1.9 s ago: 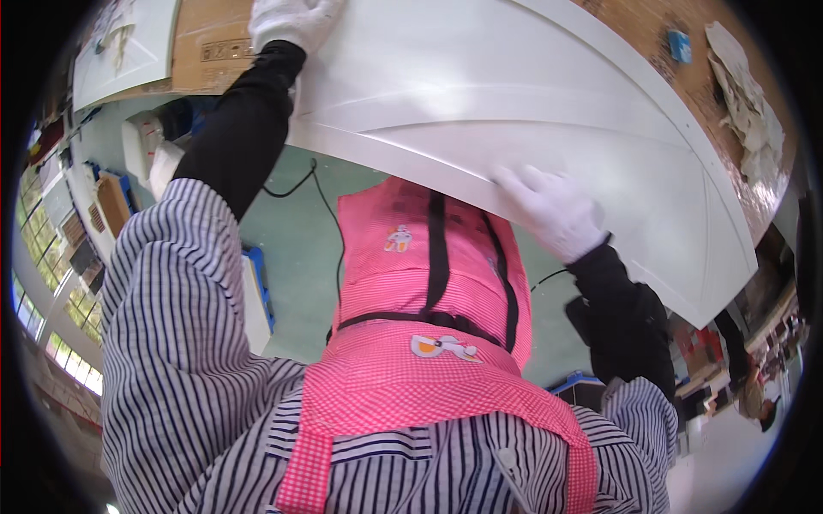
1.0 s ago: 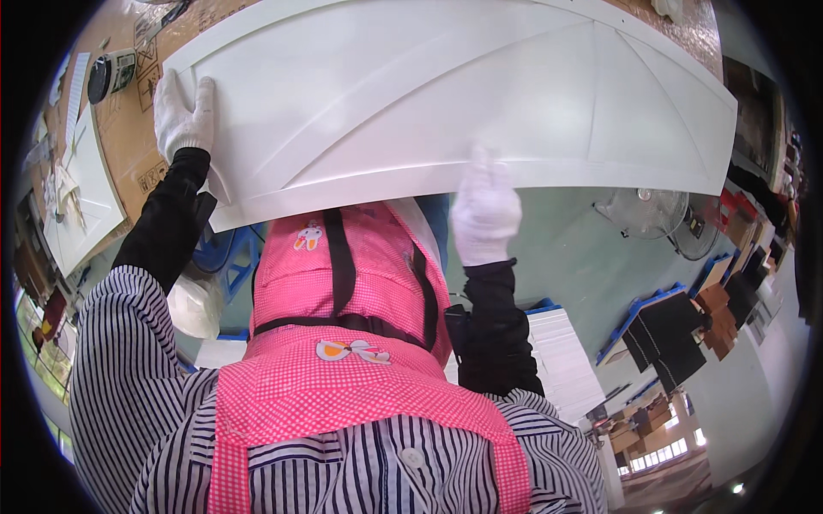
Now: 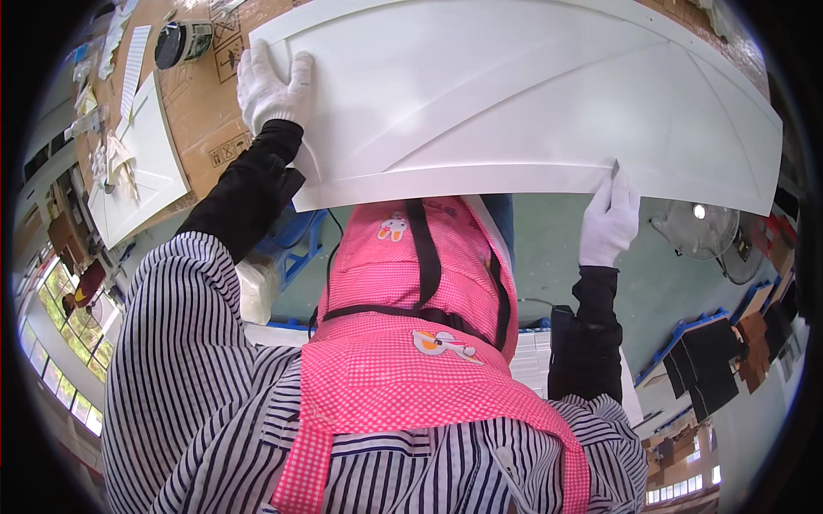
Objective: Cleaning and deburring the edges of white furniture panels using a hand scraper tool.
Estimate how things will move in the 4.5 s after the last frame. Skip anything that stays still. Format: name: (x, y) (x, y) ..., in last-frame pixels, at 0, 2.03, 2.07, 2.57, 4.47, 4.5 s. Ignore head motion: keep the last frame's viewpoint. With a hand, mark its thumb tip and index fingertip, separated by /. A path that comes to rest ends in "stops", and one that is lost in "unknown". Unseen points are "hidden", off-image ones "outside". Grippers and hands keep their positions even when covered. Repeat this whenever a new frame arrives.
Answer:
small metal hand scraper: (613, 170) (627, 188) (643, 190) (680, 190) (721, 184) (703, 180)
left hand: (306, 56)/(255, 44) (634, 41)/outside (634, 40)/outside (642, 42)/outside (614, 30)/outside (609, 28)/outside
right hand: (605, 178)/(613, 160) (635, 211)/(648, 181) (647, 209)/(661, 182) (668, 201)/(678, 183) (719, 208)/(726, 186) (702, 202)/(709, 175)

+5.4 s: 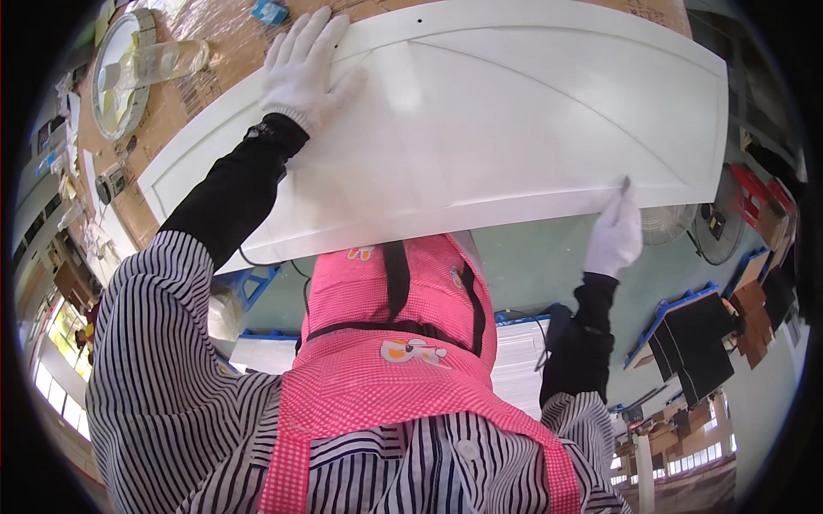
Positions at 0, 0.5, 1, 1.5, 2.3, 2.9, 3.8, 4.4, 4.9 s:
small metal hand scraper: (625, 185) (656, 179) (626, 183) (615, 180) (686, 186) (685, 188) (725, 166) (700, 131) (707, 38)
left hand: (353, 70)/(343, 16) (343, 67)/(337, 15) (335, 65)/(330, 17) (521, 19)/outside (516, 20)/outside (517, 23)/outside (514, 20)/outside (520, 20)/outside (531, 23)/outside
right hand: (602, 195)/(619, 171) (653, 191)/(663, 172) (625, 204)/(631, 175) (620, 209)/(625, 175) (679, 199)/(693, 179) (681, 202)/(691, 182) (718, 190)/(715, 186) (711, 141)/(703, 129) (714, 52)/(710, 37)

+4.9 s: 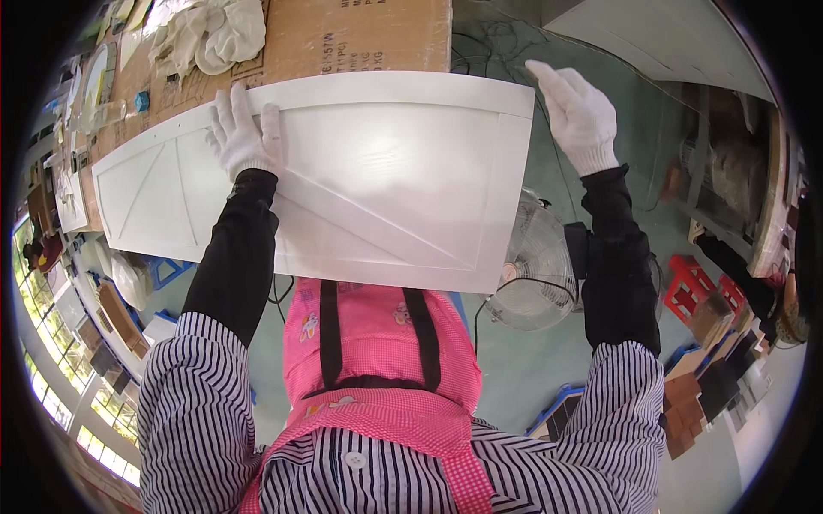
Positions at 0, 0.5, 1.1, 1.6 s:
small metal hand scraper: (531, 67) (499, 174) (481, 233) (499, 111)
right hand: (549, 87)/(532, 63) (527, 195)/(501, 169) (513, 252)/(488, 231) (528, 126)/(503, 106)

